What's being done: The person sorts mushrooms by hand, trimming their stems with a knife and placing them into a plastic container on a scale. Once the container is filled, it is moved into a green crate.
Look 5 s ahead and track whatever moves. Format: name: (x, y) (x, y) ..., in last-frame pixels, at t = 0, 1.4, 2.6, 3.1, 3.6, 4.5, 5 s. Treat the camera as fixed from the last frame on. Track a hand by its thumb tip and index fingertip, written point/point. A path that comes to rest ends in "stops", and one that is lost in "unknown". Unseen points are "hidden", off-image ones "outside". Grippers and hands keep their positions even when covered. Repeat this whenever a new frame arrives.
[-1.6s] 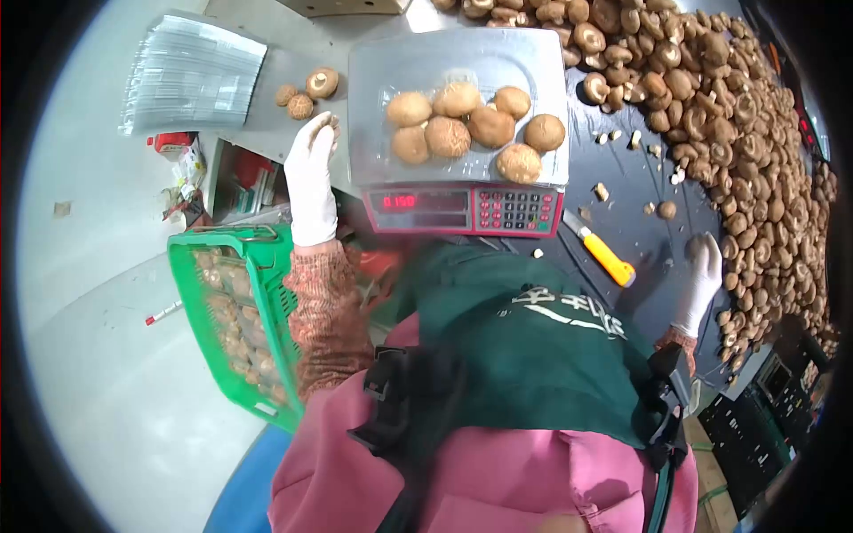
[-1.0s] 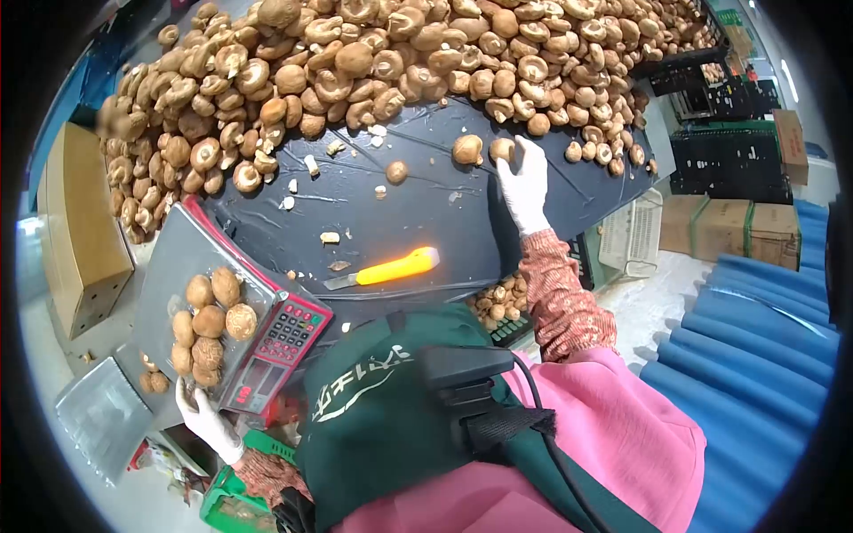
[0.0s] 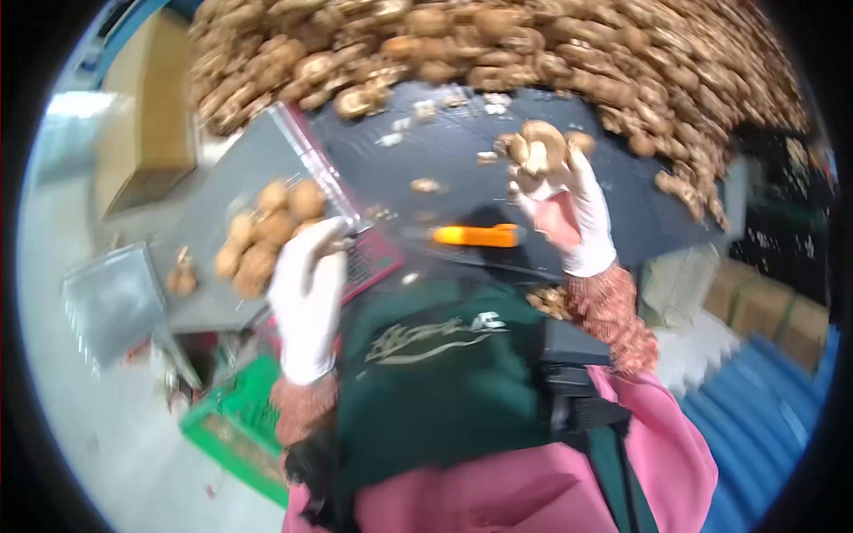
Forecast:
yellow utility knife: (469, 236) (469, 236) (469, 236) (469, 236) (469, 236) (481, 252) (498, 237)
brown mushroom: (538, 147) (275, 262) stops
long-stemmed brown mushroom: (578, 144) (578, 144) (600, 153) (584, 163) (406, 222) (411, 233) (393, 235)
left hand: (334, 257)/(333, 226) (201, 249)/(197, 230) (248, 223)/(241, 205) (246, 226)/(217, 208) (384, 244)/(403, 191) (427, 262)/(399, 209) (408, 264)/(372, 211)
right hand: (576, 147)/(533, 134) (293, 259)/(261, 222) (626, 156)/(596, 138) (612, 161)/(573, 149) (482, 214)/(432, 235) (464, 260)/(457, 240) (482, 245)/(481, 226)

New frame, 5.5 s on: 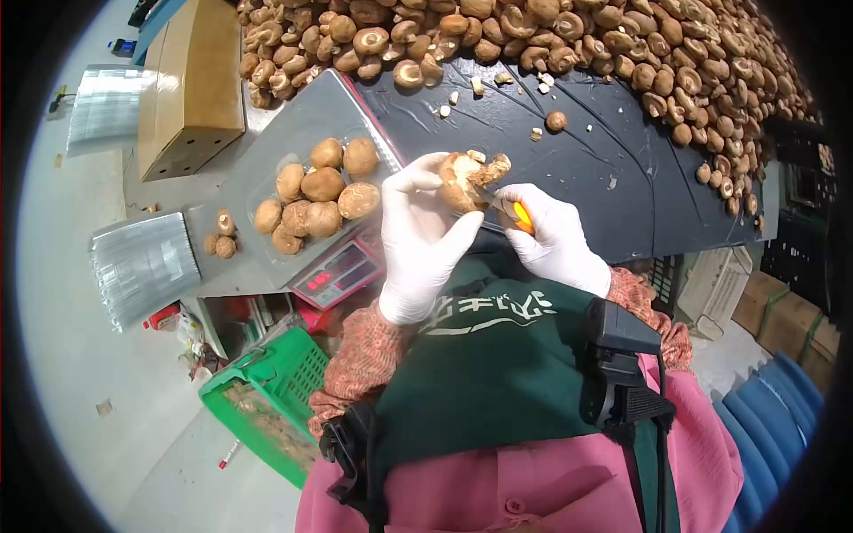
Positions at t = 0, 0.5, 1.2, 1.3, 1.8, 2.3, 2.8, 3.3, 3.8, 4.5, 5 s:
yellow utility knife: (521, 215) (527, 207) (538, 203) (567, 192) (524, 199) (512, 225) stops
long-stemmed brown mushroom: (462, 183) (465, 186) (476, 196) (469, 194) (372, 234) (248, 212) (258, 193) hidden hidden hidden hidden
left hand: (481, 223)/(436, 175) (479, 221)/(434, 184) (482, 226)/(454, 166) (471, 226)/(449, 165) (366, 258)/(350, 205) (262, 221)/(231, 214) (236, 235)/(219, 215) (278, 230)/(248, 207) (248, 203)/(222, 189) (360, 162)/(339, 114) (413, 161)/(401, 113)
right hand: (504, 227)/(501, 196) (516, 216)/(511, 190) (533, 210)/(528, 187) (554, 197)/(554, 176) (520, 212)/(515, 184) (507, 203)/(496, 172) (471, 182)/(454, 151) (249, 211)/(239, 198) (668, 265)/(679, 251) (718, 120)/(731, 116) (665, 123)/(675, 99)

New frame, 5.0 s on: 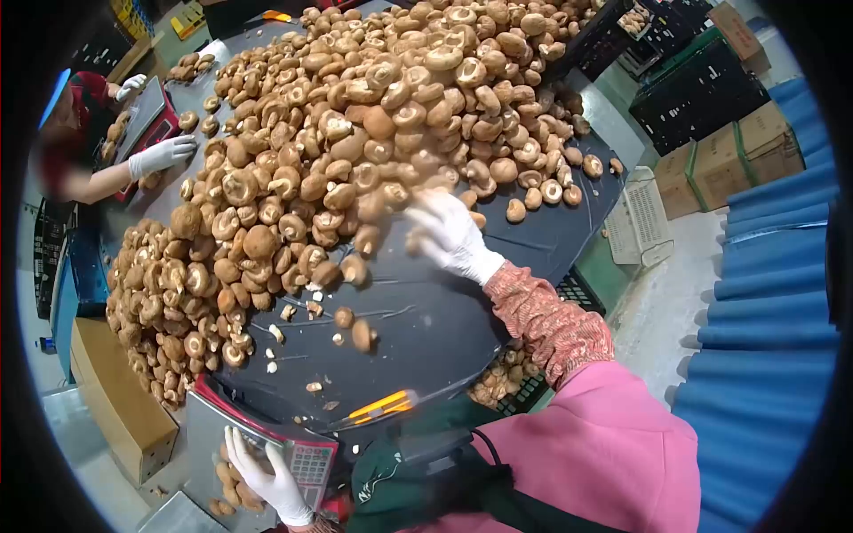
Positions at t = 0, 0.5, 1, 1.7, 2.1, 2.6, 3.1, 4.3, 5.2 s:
light brown mushroom: hidden hidden hidden hidden (435, 273) (435, 273) (435, 273) (387, 367) (333, 447)
round brown mushroom: hidden hidden hidden hidden (449, 265) (449, 265) (449, 265) (449, 265) (402, 297)
left hand: (263, 450)/(235, 430) (282, 434)/(252, 408) (307, 404)/(280, 377) (327, 382)/(304, 356) (313, 404)/(289, 374) (389, 364)/(378, 327) (375, 370)/(361, 337) (378, 375)/(380, 349) (313, 492)/(304, 446)
right hand: (422, 238)/(412, 209) (570, 81)/(575, 82) (522, 102)/(526, 89) (384, 106)/(398, 64) (432, 158)/(441, 118) (551, 206)/(563, 196) (495, 234)/(501, 225) (435, 312)/(434, 290) (374, 349)/(350, 346)

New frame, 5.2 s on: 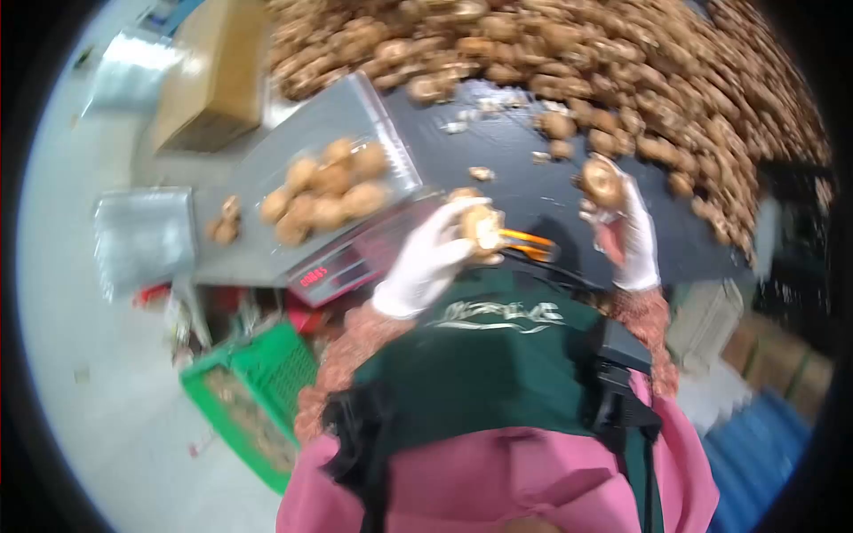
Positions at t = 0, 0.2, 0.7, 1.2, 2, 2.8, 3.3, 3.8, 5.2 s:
light brown mushroom: (481, 231) (380, 218) (225, 223) (271, 227) (237, 217) (283, 184) (281, 195) stops
round brown mushroom: (601, 183) (572, 185) (582, 185) (591, 192) (580, 203) stops
left hand: (469, 244)/(481, 199) (378, 247)/(353, 199) (238, 235)/(209, 223) (277, 242)/(249, 222) (242, 232)/(223, 216) (283, 203)/(263, 175) (279, 206)/(266, 172) (213, 252)/(215, 232) (314, 185)/(310, 159)
right hand: (629, 178)/(597, 162) (577, 182)/(557, 165) (563, 202)/(570, 175) (578, 202)/(585, 179) (302, 208)/(282, 195) (308, 196)/(290, 184) (309, 192)/(280, 177) (417, 103)/(412, 91) (393, 159)/(381, 134)

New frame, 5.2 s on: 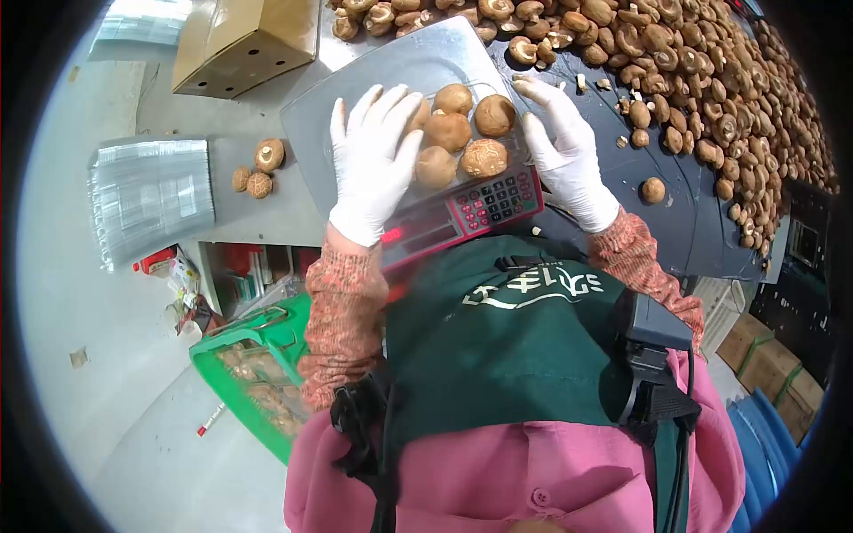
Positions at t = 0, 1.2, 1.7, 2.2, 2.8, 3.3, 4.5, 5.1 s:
clear plastic tray of mushrooms: (429, 140) (429, 140) (423, 144) (288, 34) outside stops
brown mushroom: (435, 168) (435, 168) (425, 168) (259, 50) outside hidden hidden hidden
light brown mushroom: (358, 138) (358, 138) (360, 137) (219, 42) hidden hidden hidden hidden
round brown mushroom: (653, 191) (653, 191) (653, 191) (653, 191) (653, 191) (653, 191) (664, 189) (541, 187)
left hand: (417, 133)/(418, 100) (278, 178)/(267, 156) (348, 205)/(344, 191) (210, 103)/(210, 93) (107, 210)/(90, 208) (117, 228)/(115, 230) (618, 230)/(614, 171) (552, 204)/(527, 150)
right hand: (525, 119)/(518, 90) (583, 101)/(569, 80) (514, 139)/(511, 129) (344, 3)/(353, 1) outside (710, 160)/(695, 141) (688, 190)/(658, 170) (655, 186)/(639, 178)

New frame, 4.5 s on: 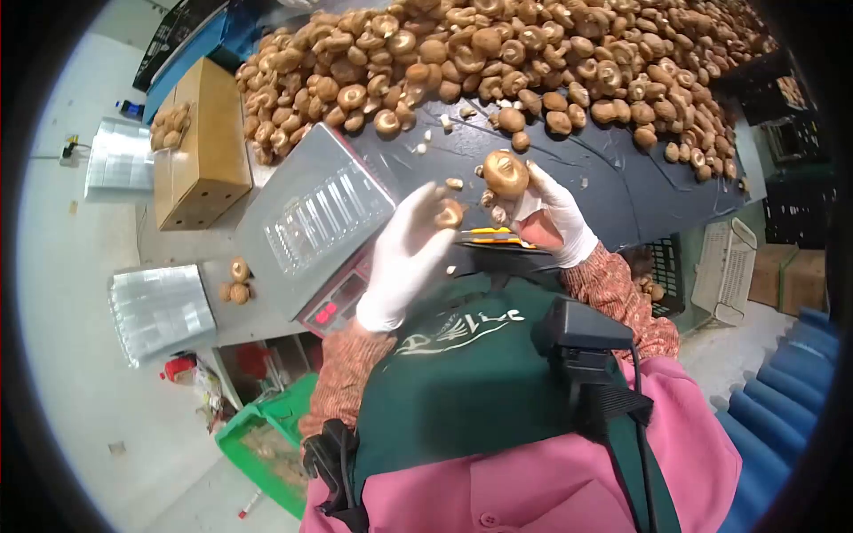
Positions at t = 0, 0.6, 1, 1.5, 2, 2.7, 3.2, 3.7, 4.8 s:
round brown mushroom: (505, 173) (383, 230) (411, 232) (445, 248) (431, 254) (428, 251) (418, 249) (410, 253) (336, 230)
brown mushroom with dark spot: (448, 213) (448, 213) (441, 218) (469, 197) (443, 216) (438, 212) (430, 208) (424, 210) (355, 217)
left hand: (451, 234)/(434, 187) (382, 239)/(372, 206) (397, 238)/(401, 207) (433, 248)/(448, 223) (425, 229)/(436, 229) (421, 226)/(435, 225) (405, 221)/(424, 222) (394, 219)/(420, 218) (357, 233)/(338, 204)
right hand: (534, 159)/(493, 161) (525, 175)/(514, 177) (447, 219)/(439, 204) (480, 190)/(464, 184) (466, 207)/(462, 191) (452, 213)/(455, 199) (456, 224)/(458, 214) (582, 192)/(590, 192) (635, 227)/(639, 229)

